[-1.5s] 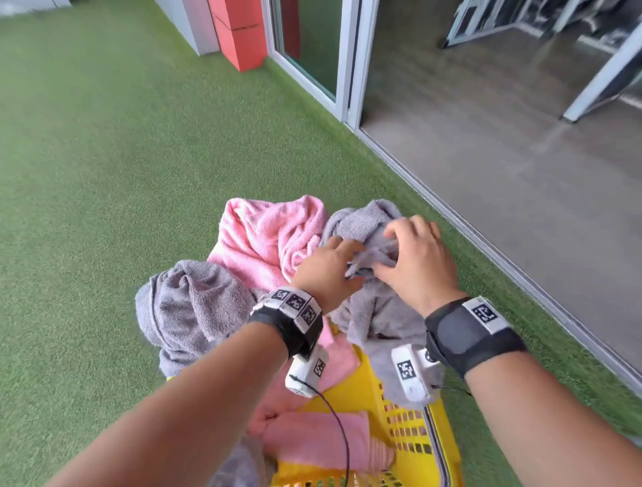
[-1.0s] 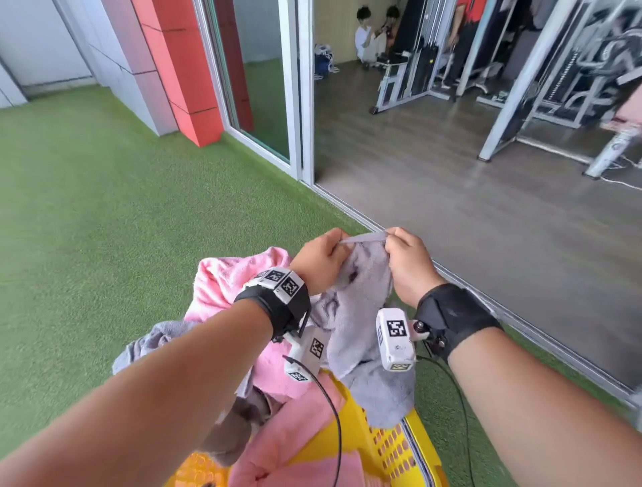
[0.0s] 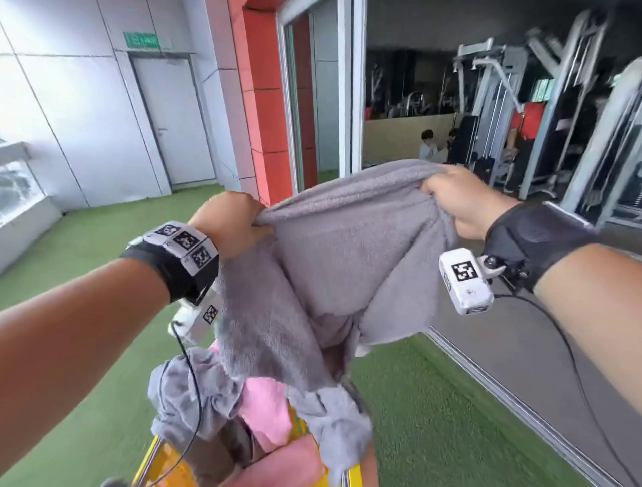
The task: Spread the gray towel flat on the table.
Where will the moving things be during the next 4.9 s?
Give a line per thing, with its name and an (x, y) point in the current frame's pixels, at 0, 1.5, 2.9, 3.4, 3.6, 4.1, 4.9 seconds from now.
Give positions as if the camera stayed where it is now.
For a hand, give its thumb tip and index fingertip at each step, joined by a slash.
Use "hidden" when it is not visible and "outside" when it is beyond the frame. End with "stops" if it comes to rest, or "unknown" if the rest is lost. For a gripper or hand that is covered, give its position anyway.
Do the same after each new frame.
large gray towel: (336, 271) outside hidden hidden hidden hidden hidden
left hand: (270, 228)/(252, 229) outside unknown
right hand: (414, 193)/(404, 184) outside unknown

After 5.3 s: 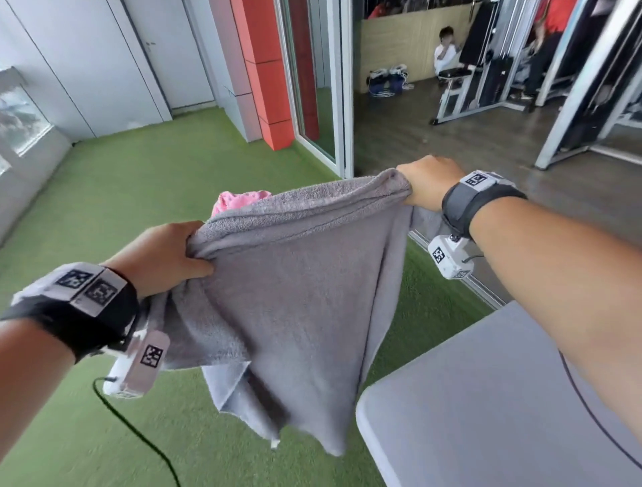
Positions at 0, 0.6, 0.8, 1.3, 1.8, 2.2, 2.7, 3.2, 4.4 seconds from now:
large gray towel: (301, 301) (373, 287) (388, 282) (435, 278) (515, 346) (516, 386) (538, 440) outside outside
left hand: (211, 271)/(210, 250) (339, 227)/(335, 211) (360, 229)/(356, 214) (421, 250)/(416, 233) (523, 429)/(507, 396) outside outside unknown
right hand: (402, 197)/(408, 191) (501, 191)/(498, 187) (530, 188)/(524, 183) (604, 196)/(602, 188) outside outside outside unknown

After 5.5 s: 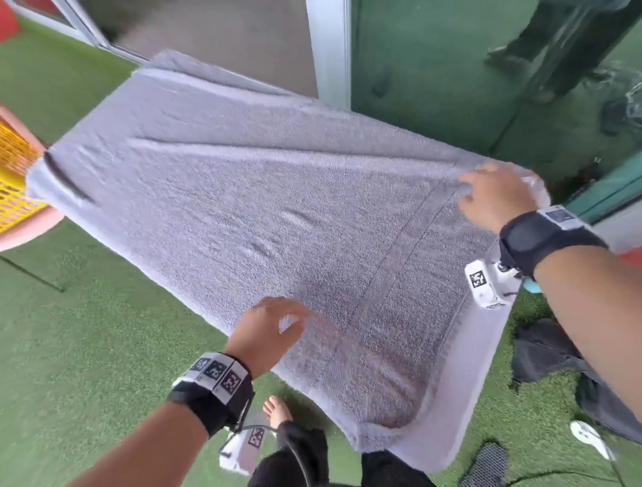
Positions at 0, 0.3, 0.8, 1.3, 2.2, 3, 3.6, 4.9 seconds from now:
large gray towel: (281, 216) (288, 217) (288, 217) (288, 217) (292, 218) (393, 220) stops
left hand: (305, 319)/(312, 312) (213, 282)/(205, 241) (198, 262)/(205, 239) (146, 78)/(152, 82) (187, 38)/(190, 42) (214, 156)/(210, 158) unknown
right hand: (464, 197)/(459, 186) (323, 261)/(346, 226) (317, 245)/(354, 234) (279, 105)/(282, 112) (295, 82)/(291, 88) (269, 305)/(261, 304) unknown

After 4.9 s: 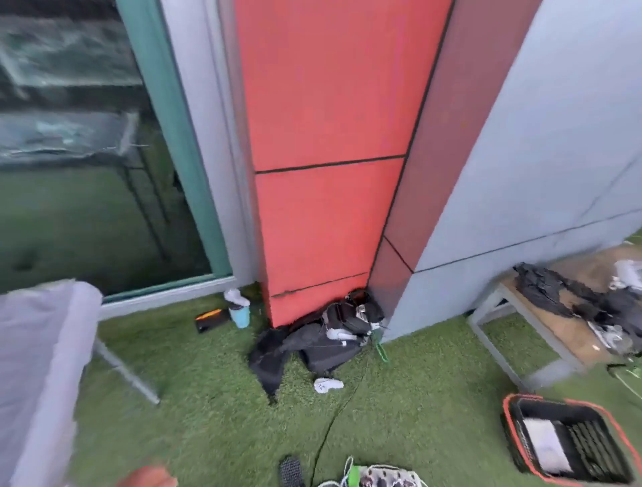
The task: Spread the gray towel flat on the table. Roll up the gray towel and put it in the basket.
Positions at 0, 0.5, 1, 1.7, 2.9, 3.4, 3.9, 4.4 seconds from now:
large gray towel: (25, 372) (25, 372) (25, 372) outside outside outside outside outside

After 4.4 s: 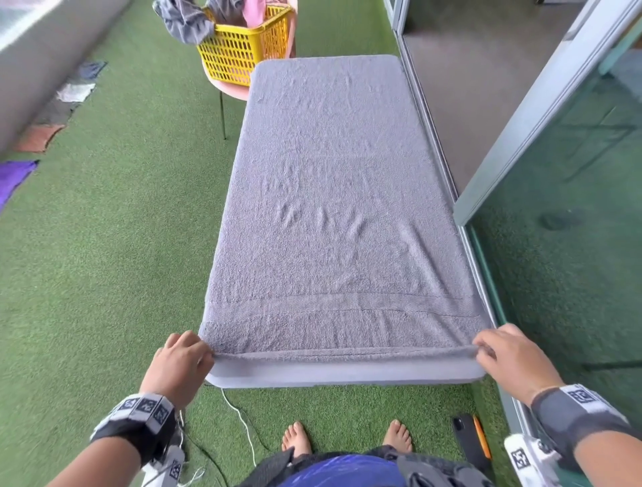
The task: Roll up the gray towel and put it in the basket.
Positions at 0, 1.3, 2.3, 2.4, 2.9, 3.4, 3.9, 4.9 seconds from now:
left hand: (210, 357)/(209, 361) (222, 346)/(215, 354) (227, 345)/(218, 350) (226, 345)/(218, 342) (222, 351)/(222, 354) (218, 341)/(223, 341) (225, 355)/(223, 356) (223, 349)/(224, 353)
right hand: (481, 353)/(477, 354) (471, 336)/(474, 349) (468, 338)/(468, 343) (471, 335)/(469, 338) (466, 345)/(467, 352) (473, 336)/(459, 333) (467, 342)/(475, 352) (466, 339)/(468, 349)

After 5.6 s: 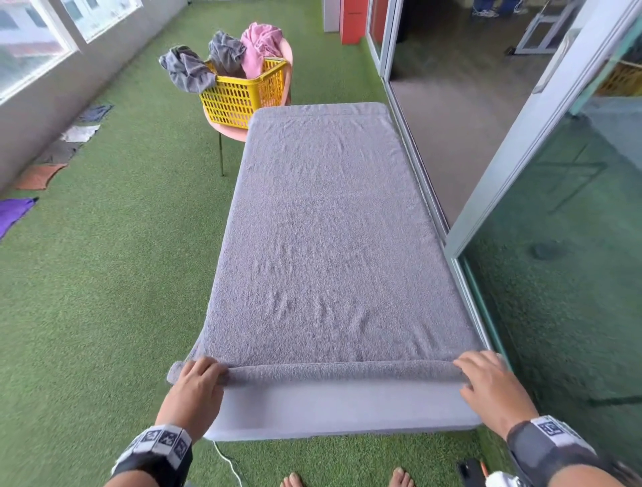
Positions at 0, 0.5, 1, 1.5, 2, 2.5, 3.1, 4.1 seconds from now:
left hand: (215, 396)/(225, 378) (222, 387)/(218, 397) (215, 409)/(225, 382) (222, 391)/(217, 403) (217, 400)/(224, 380) (222, 389)/(218, 392) (221, 395)/(227, 371) (224, 400)/(231, 369)
right hand: (469, 391)/(455, 370) (459, 372)/(465, 390) (467, 389)/(451, 365) (459, 370)/(457, 381) (461, 382)/(448, 363) (457, 368)/(465, 385) (463, 383)/(457, 379) (465, 386)/(460, 381)

